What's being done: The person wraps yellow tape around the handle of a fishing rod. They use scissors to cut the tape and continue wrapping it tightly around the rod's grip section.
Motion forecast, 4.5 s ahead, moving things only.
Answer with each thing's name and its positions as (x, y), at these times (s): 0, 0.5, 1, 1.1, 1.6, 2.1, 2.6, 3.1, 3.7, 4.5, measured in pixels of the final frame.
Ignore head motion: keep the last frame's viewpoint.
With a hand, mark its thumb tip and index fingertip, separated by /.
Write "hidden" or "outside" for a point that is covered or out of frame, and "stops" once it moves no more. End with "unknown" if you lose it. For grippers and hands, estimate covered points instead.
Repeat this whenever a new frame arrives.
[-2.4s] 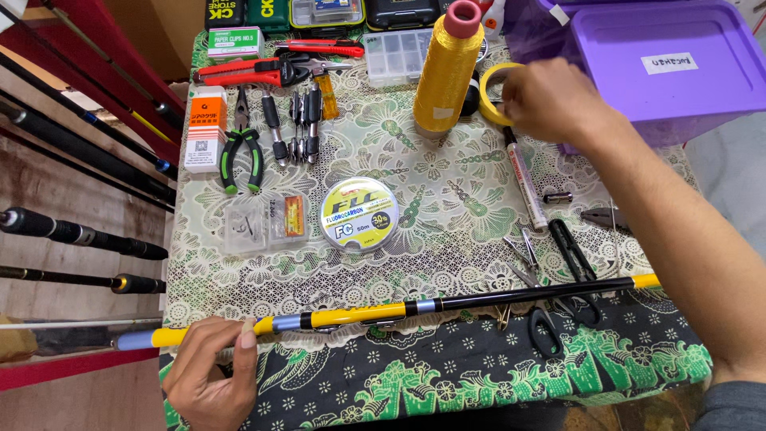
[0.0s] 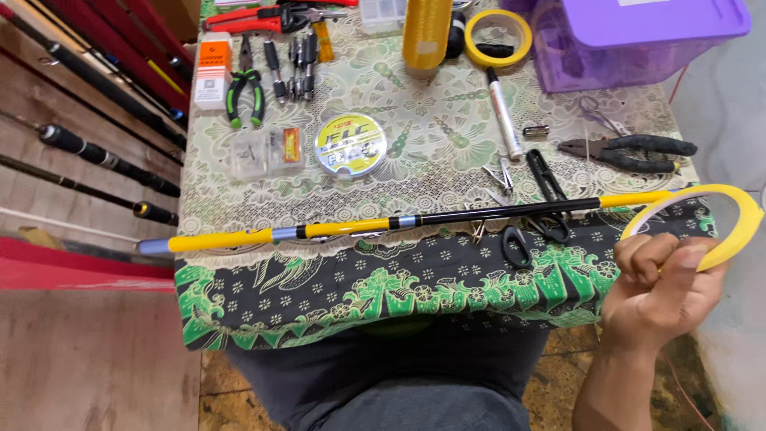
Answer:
yellow and black telescopic fishing rod: (407, 221) (407, 221) (407, 221) (408, 224) (410, 215) (411, 215) (404, 194) (386, 134) (416, 112) (419, 69)
thin yellow tape roll: (694, 230) (657, 247) (640, 244) (645, 244) (623, 250) (628, 255) (650, 276) (504, 228) (422, 244) (411, 271)
right hand: (690, 248)/(681, 273) (655, 264)/(647, 285) (588, 254)/(604, 269) (587, 257)/(607, 270) (573, 264)/(590, 276) (584, 267)/(598, 281) (619, 303)/(618, 310) (530, 276)/(509, 295) (450, 256)/(441, 230) (423, 279)/(417, 255)

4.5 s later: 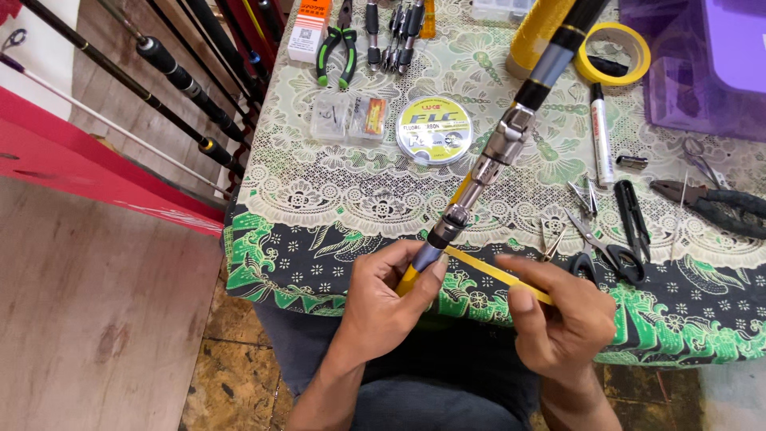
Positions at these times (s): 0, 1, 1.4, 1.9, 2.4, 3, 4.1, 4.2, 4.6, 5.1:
yellow and black telescopic fishing rod: (549, 66) (547, 50) (550, 51) (551, 52) (552, 53) (555, 54) (546, 65) (544, 65) (537, 64) (569, 61)
thin yellow tape roll: (500, 277) (471, 272) (472, 273) (474, 271) (478, 272) (485, 268) (492, 256) (491, 257) (506, 245) (514, 250)
left hand: (445, 267)/(441, 275) (404, 260)/(437, 251) (406, 259)/(439, 255) (409, 256)/(441, 261) (411, 257)/(440, 267) (433, 259)/(440, 262) (429, 254)/(444, 282) (427, 253)/(442, 283) (419, 253)/(448, 281) (450, 283)/(423, 264)
right hand: (518, 289)/(506, 261) (467, 287)/(463, 266) (466, 284)/(464, 266) (469, 284)/(464, 265) (469, 284)/(464, 265) (469, 284)/(466, 263) (465, 271)/(462, 253) (466, 273)/(461, 253) (486, 257)/(491, 271) (495, 258)/(502, 277)

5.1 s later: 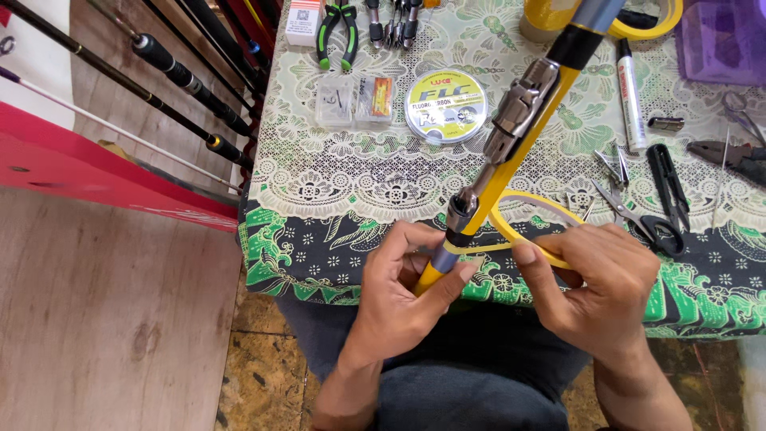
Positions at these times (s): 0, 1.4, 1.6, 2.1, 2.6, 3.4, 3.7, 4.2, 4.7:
yellow and black telescopic fishing rod: (595, 13) (599, 5) (597, 2) (577, 5) (600, 11) (577, 6) (593, 12) (599, 15) (612, 19)
thin yellow tape roll: (540, 230) (554, 232) (549, 233) (534, 235) (536, 236) (537, 248) (535, 241) (533, 244) (528, 249)
left hand: (473, 269)/(442, 251) (464, 263)/(439, 224) (461, 267)/(443, 223) (442, 270)/(447, 238) (460, 275)/(447, 253) (453, 268)/(443, 247) (448, 276)/(455, 259) (468, 290)/(443, 268) (463, 287)/(476, 273)
right hand: (520, 240)/(528, 260) (532, 245)/(553, 273) (529, 245)/(548, 273) (513, 250)/(530, 272) (511, 252)/(531, 275) (508, 267)/(533, 290) (506, 257)/(531, 283) (504, 264)/(525, 287) (499, 271)/(516, 288)

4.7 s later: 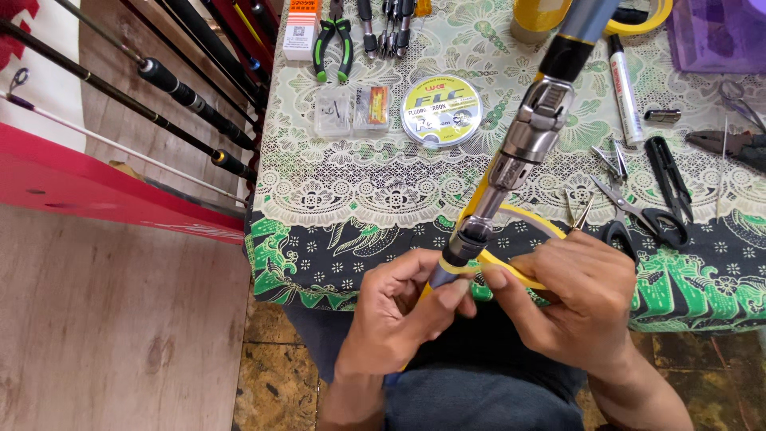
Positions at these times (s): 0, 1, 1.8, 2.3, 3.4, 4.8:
yellow and black telescopic fishing rod: (585, 19) (605, 20) (549, 10) (558, 18) (676, 64) (667, 15)
thin yellow tape roll: (521, 247) (515, 250) (519, 237) (514, 239) (559, 230) (497, 234)
black thread snips: (668, 177) (668, 177) (668, 177) (668, 177) (668, 177) (698, 151)
left hand: (458, 286)/(471, 272) (453, 290)/(465, 290) (451, 273)/(439, 254) (436, 260)/(440, 271) (500, 253)/(491, 245) (493, 226)/(476, 239)
right hand: (492, 269)/(512, 285) (485, 271)/(499, 287) (487, 257)/(514, 278) (484, 262)/(508, 281) (536, 253)/(527, 247) (694, 157)/(701, 133)

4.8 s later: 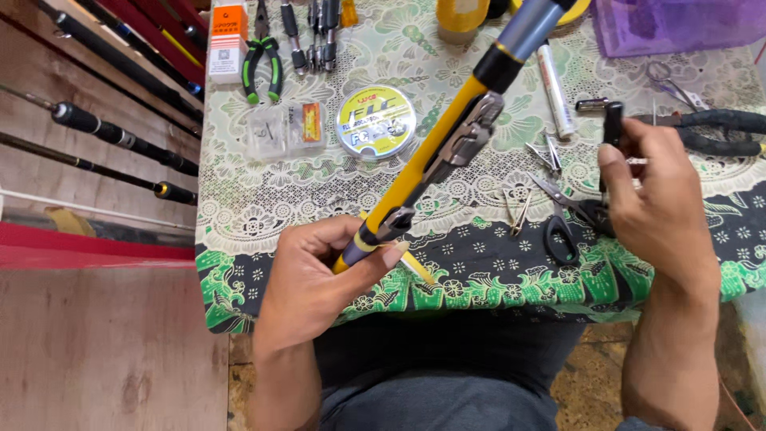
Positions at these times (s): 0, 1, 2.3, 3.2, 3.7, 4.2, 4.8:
yellow and black telescopic fishing rod: (528, 26) (541, 7) outside (568, 43) (578, 111) (524, 159) (455, 180)
thin yellow tape roll: (405, 256) (422, 248) (416, 241) (497, 197) (593, 151) (707, 22) (615, 11)
black thread snips: (612, 144) (478, 189) (552, 154) stops
left hand: (398, 250)/(386, 263) (415, 230)/(403, 242) (413, 221)/(407, 233) (404, 252)/(406, 246) (418, 283)/(413, 257) (422, 291)/(406, 281) (455, 241)/(424, 190)
right hand: (607, 151)/(614, 125) (454, 210)/(481, 171) (538, 168)/(552, 145) (531, 195)/(495, 204) (602, 150)/(584, 164) outside/(642, 15) outside/(611, 13)

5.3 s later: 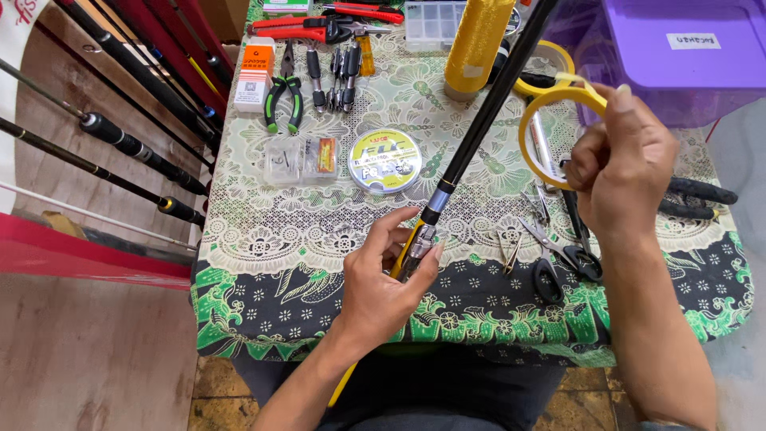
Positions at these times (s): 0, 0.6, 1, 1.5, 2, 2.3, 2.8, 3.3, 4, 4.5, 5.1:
yellow and black telescopic fishing rod: (439, 200) (442, 186) (449, 196) (440, 217) (434, 222) (436, 226) (437, 227) (438, 227) (440, 226) (436, 224) (414, 220)
thin yellow tape roll: (567, 136) (533, 158) (498, 213) (473, 241) (465, 255) (466, 258) (469, 261) (469, 262) (472, 261) (475, 259) (486, 233)
left hand: (439, 252)/(418, 211) (440, 239)/(420, 191) (449, 247)/(427, 199) (440, 261)/(422, 216) (432, 271)/(416, 228) (434, 273)/(412, 230) (434, 274)/(415, 231) (434, 273)/(418, 233) (435, 275)/(425, 235) (431, 275)/(422, 234) (410, 274)/(399, 226)
right hand: (620, 94)/(583, 89) (562, 138)/(545, 124) (523, 200)/(502, 185) (481, 239)/(474, 240) (460, 252)/(459, 261) (457, 251)/(464, 265) (458, 249)/(464, 265) (457, 250)/(464, 263) (457, 248)/(463, 263) (457, 246)/(465, 262) (471, 251)/(487, 270)

